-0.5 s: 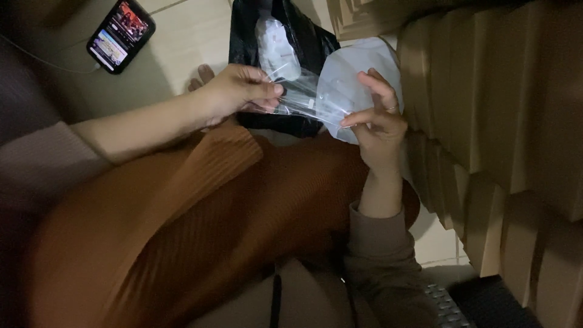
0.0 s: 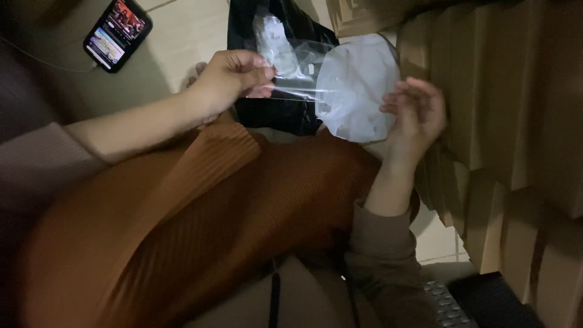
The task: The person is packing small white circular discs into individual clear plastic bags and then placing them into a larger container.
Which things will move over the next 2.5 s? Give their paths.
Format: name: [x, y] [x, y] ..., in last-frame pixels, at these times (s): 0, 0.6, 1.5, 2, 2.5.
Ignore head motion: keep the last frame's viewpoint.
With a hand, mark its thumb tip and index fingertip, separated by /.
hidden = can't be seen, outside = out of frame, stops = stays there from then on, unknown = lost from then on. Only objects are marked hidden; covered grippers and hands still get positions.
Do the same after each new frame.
small clear plastic bag: [302, 75] [307, 81] [299, 106] [302, 82] [343, 114]
left hand: [271, 75]/[273, 72] [271, 78]/[273, 74] [268, 95]/[269, 88] [271, 76]/[273, 69] [307, 81]/[312, 75]
right hand: [400, 94]/[407, 83] [377, 102]/[371, 89] [352, 115]/[348, 120] [383, 120]/[384, 122] [482, 212]/[488, 196]

